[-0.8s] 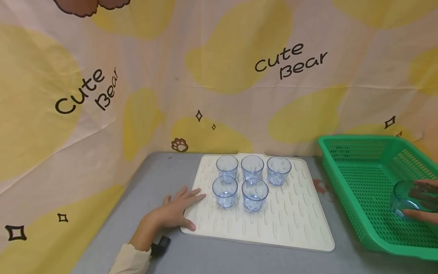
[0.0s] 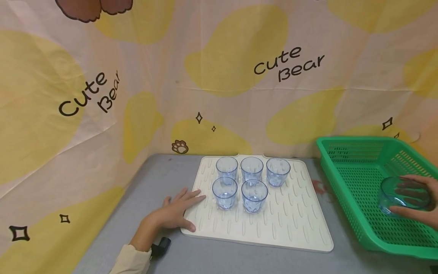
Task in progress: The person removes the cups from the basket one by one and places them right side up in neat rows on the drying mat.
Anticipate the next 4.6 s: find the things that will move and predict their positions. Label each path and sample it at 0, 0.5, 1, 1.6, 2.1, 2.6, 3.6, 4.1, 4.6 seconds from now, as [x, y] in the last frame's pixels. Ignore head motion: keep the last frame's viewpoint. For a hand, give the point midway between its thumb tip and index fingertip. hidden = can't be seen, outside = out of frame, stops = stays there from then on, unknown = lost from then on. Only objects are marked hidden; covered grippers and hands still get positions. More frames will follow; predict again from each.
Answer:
clear blue cup: [401, 196] [396, 194] [387, 194] [381, 192] [374, 194] [358, 193] [302, 197] [289, 196] [284, 197]
right hand: [395, 190] [390, 187] [381, 186] [376, 184] [371, 187] [354, 188] [297, 191] [283, 189] [279, 192]

